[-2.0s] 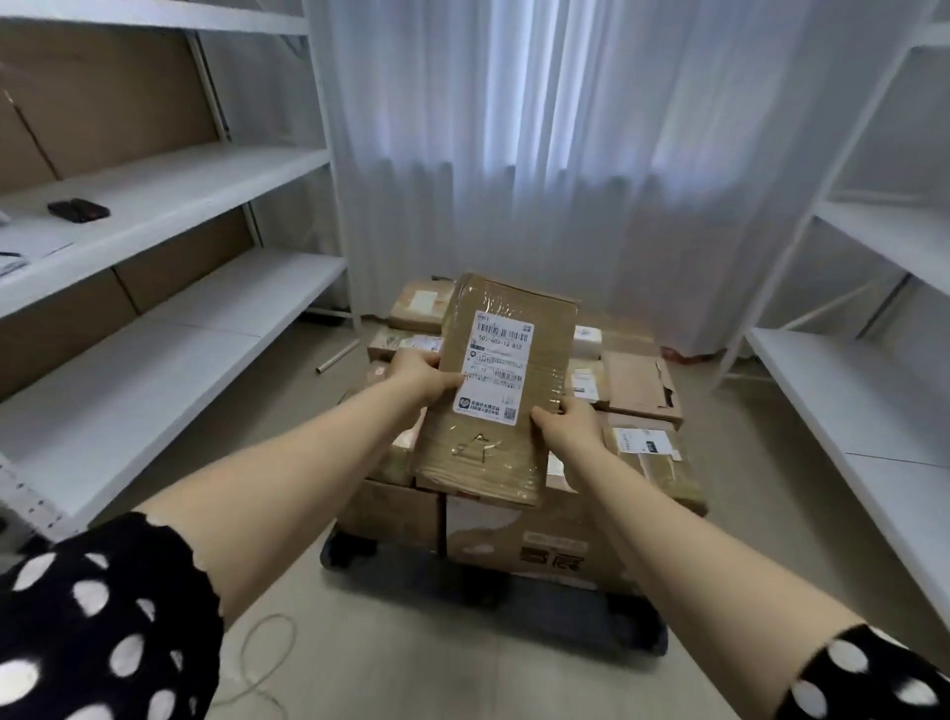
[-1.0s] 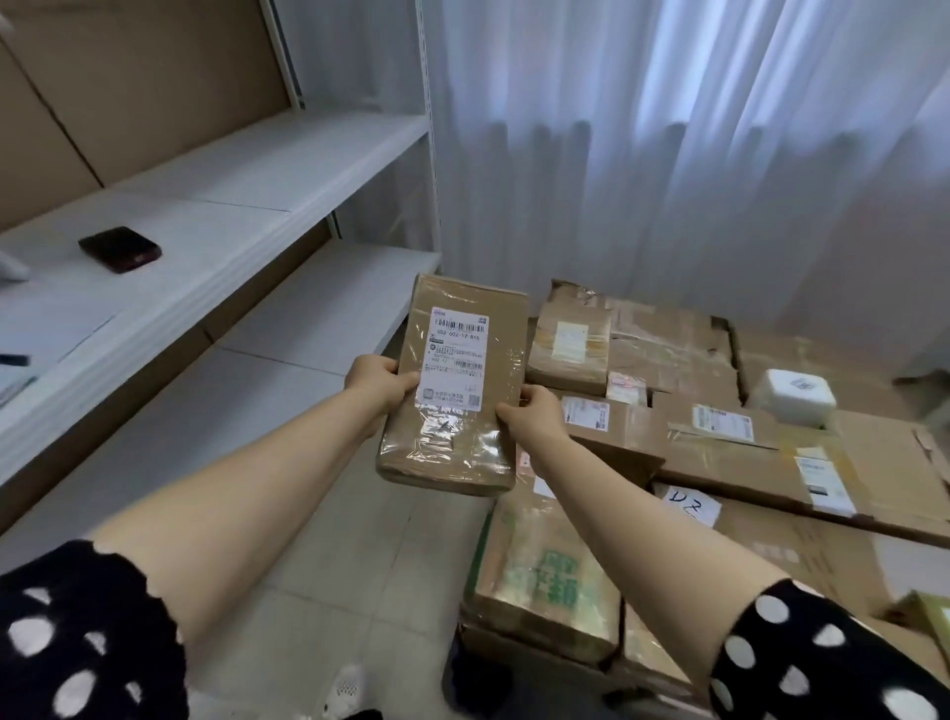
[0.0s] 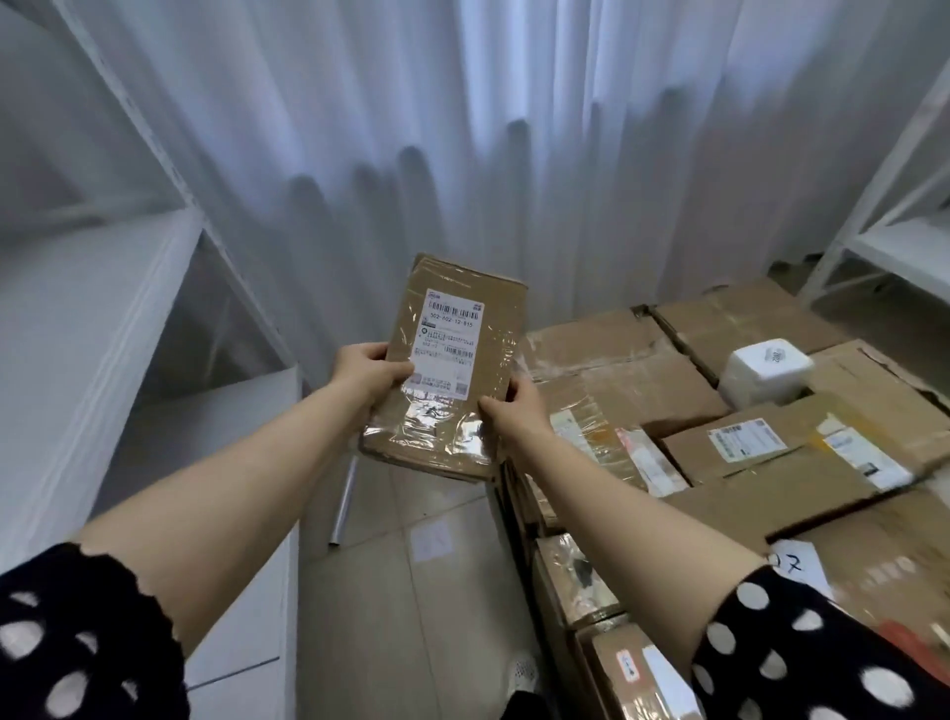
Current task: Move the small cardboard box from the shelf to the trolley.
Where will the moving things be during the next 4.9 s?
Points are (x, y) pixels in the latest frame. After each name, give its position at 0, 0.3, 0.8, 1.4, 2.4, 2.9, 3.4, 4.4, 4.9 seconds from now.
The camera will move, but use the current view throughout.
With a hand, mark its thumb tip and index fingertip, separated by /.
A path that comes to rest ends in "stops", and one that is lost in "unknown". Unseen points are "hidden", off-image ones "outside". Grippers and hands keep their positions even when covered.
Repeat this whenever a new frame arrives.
flat taped cardboard box with white label: (445, 365) (493, 324) (522, 343) (534, 405) hidden hidden hidden hidden hidden
left hand: (417, 372)/(411, 353) (468, 304)/(464, 285) (507, 305)/(516, 296) (523, 363)/(531, 361) (636, 343)/(649, 310) outside unknown
right hand: (482, 404)/(488, 384) (519, 334)/(544, 317) (556, 322)/(582, 306) (552, 372)/(576, 355) (653, 374)/(693, 359) outside unknown

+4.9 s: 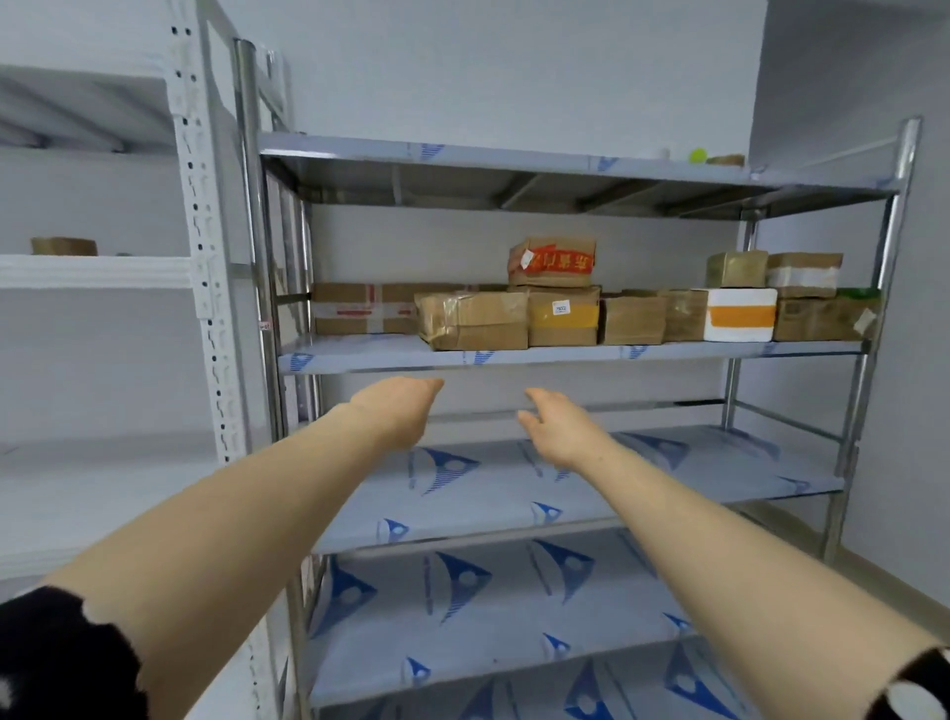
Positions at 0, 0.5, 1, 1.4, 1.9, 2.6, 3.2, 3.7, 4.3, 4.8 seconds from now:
cardboard box with printed text and red-edged sticker: (475, 319) (474, 321) (467, 329) (414, 315) (154, 526) hidden hidden hidden hidden hidden
left hand: (415, 408)/(439, 367) (423, 310)/(419, 309) (426, 296)/(423, 298) (380, 323)/(376, 321) (79, 601)/(8, 624) unknown
right hand: (520, 409)/(530, 399) (510, 318)/(518, 310) (510, 290)/(515, 298) (468, 314)/(475, 309) (263, 551)/(272, 529) unknown

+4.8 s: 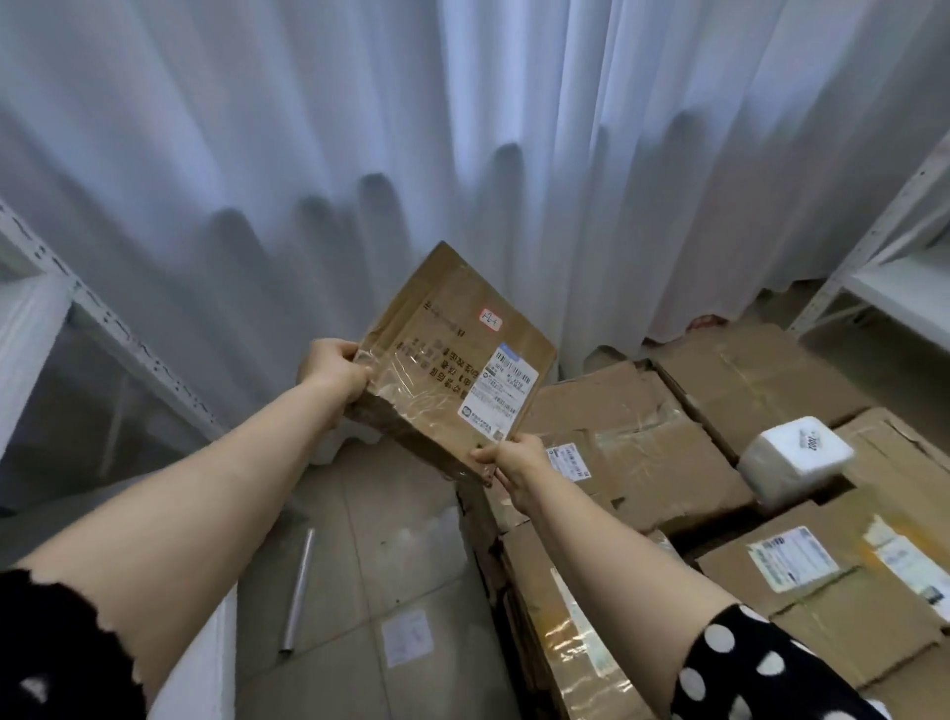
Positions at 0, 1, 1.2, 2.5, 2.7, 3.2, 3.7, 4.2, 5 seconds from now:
flat taped cardboard box with white label: (552, 472) (552, 472) (552, 472) (539, 474) (563, 458) (602, 437) (636, 424) stops
cardboard box with printed text and red-edged sticker: (453, 361) (513, 359) (509, 373) (505, 388) (505, 387) (506, 387) (504, 393) (512, 409) (515, 429)
left hand: (373, 373)/(378, 348) (473, 331)/(479, 332) (465, 347)/(473, 350) (499, 424)/(487, 371) (492, 422)/(488, 371) (489, 420)/(488, 371) (473, 380)/(454, 354) (464, 367)/(468, 371) (460, 399)/(465, 403)
right hand: (464, 460)/(480, 438) (492, 404)/(501, 409) (486, 415)/(490, 415) (540, 448)/(595, 454) (549, 436)/(599, 432) (568, 468)/(584, 432) (551, 404)/(570, 400) (563, 428)/(576, 426) (552, 436)/(568, 419)

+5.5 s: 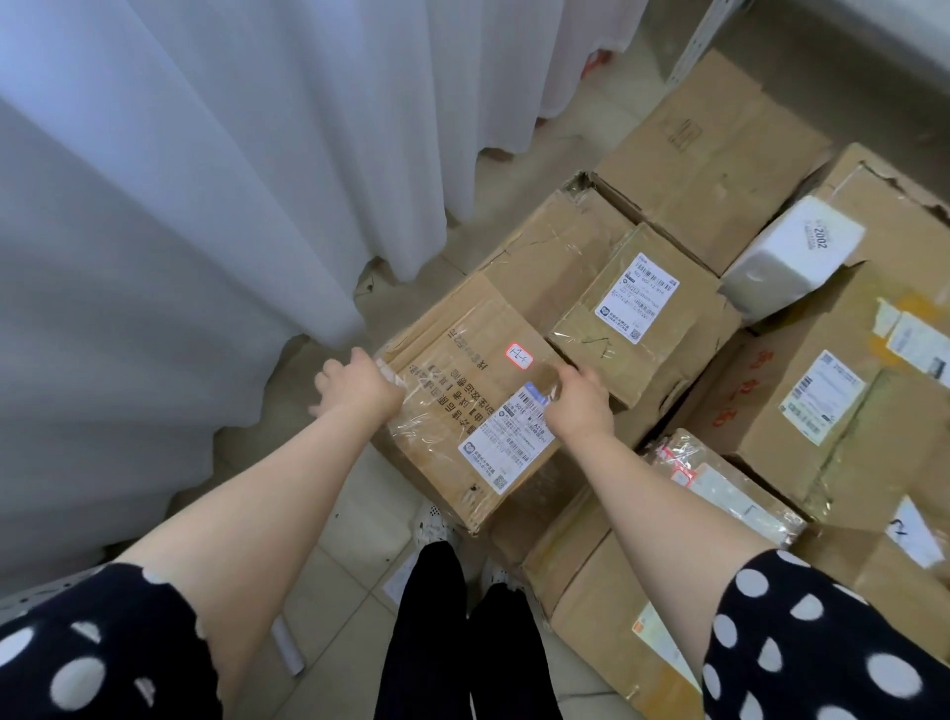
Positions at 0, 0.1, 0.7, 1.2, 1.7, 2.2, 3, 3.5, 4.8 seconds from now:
flat taped cardboard box with white label: (631, 312) (631, 312) (639, 310) (664, 317) (666, 324) (666, 324) (665, 321) (659, 338) (673, 316)
cardboard box with printed text and red-edged sticker: (469, 398) (476, 398) (494, 408) (494, 408) (485, 403) (468, 388) (503, 319) (470, 311) (478, 318)
left hand: (391, 386)/(359, 365) (407, 387)/(370, 344) (556, 318)/(557, 289) (612, 335)/(606, 335) (488, 328)/(467, 275) (443, 350)/(369, 340) (602, 366)/(566, 290) (536, 376)/(549, 309) (474, 304)/(383, 278)
right hand: (559, 402)/(557, 360) (576, 401)/(582, 366) (636, 387)/(647, 383) (668, 371)/(676, 373) (594, 372)/(590, 365) (556, 389)/(571, 355) (658, 373)/(712, 365) (633, 402)/(703, 381) (557, 339)/(574, 301)

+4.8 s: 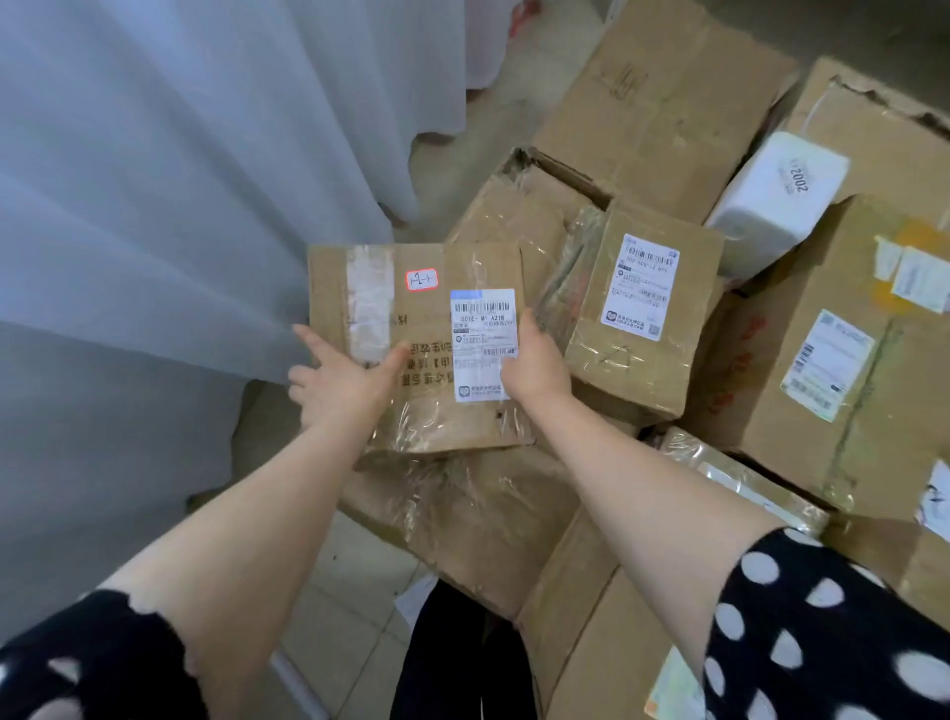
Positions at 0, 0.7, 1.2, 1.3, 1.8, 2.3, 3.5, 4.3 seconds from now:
flat taped cardboard box with white label: (643, 306) (643, 306) (643, 306) (643, 306) (642, 304) (696, 308) (817, 324) outside
cardboard box with printed text and red-edged sticker: (422, 346) (456, 453) (463, 470) (465, 471) (481, 493) (481, 493) (481, 493) hidden
left hand: (404, 341)/(291, 330) (370, 435)/(340, 436) (383, 461)/(356, 463) (387, 445)/(373, 442) (575, 324)/(555, 302) (605, 331)/(597, 298) (705, 376)/(697, 298) outside
right hand: (512, 358)/(525, 309) (528, 419)/(514, 350) (543, 419)/(523, 361) (559, 398)/(551, 350) (638, 360)/(693, 363) (669, 390)/(706, 378) (748, 412)/(767, 395) outside

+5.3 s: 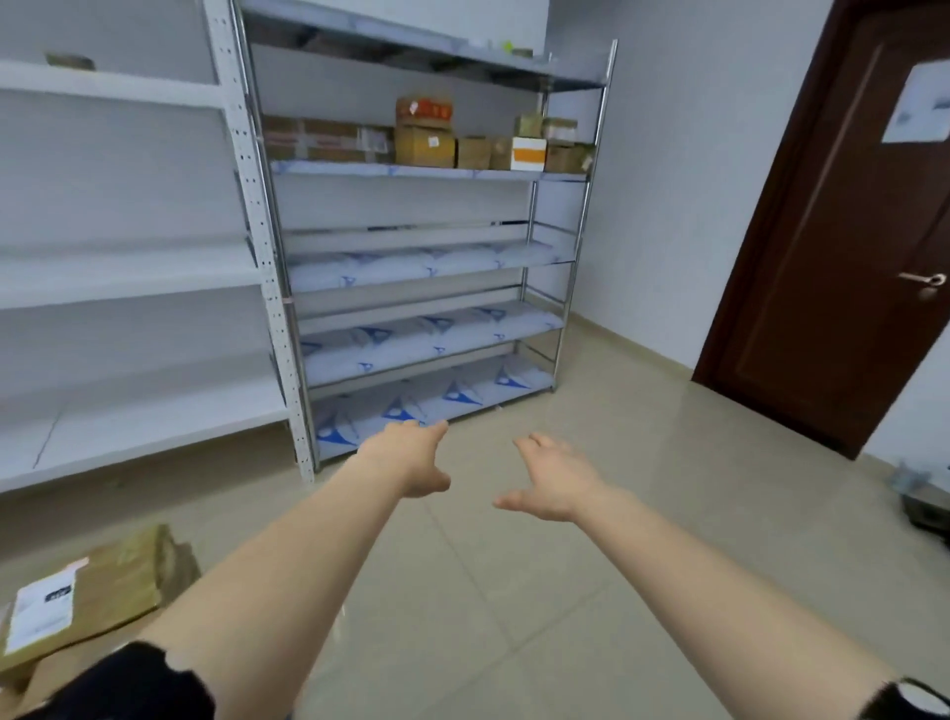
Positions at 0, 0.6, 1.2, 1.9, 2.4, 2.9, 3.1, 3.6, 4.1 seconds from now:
small cardboard box with red printed tape: (425, 111) (425, 111) (425, 111) (433, 111) (427, 111) (390, 143) (374, 175) (317, 309) (205, 528)
left hand: (444, 475)/(443, 420) (456, 226)/(451, 200) (443, 143)/(443, 124) (421, 90)/(414, 98) (418, 88)/(415, 94) (397, 142)/(387, 143) (387, 174)/(384, 174) (348, 292)/(335, 292) (239, 501)/(209, 534)
right hand: (491, 497)/(521, 444) (486, 220)/(496, 212) (469, 144)/(470, 135) (456, 97)/(454, 105) (446, 88)/(444, 101) (416, 129)/(409, 131) (399, 159)/(397, 162) (346, 282)/(336, 298) (242, 454)/(233, 491)

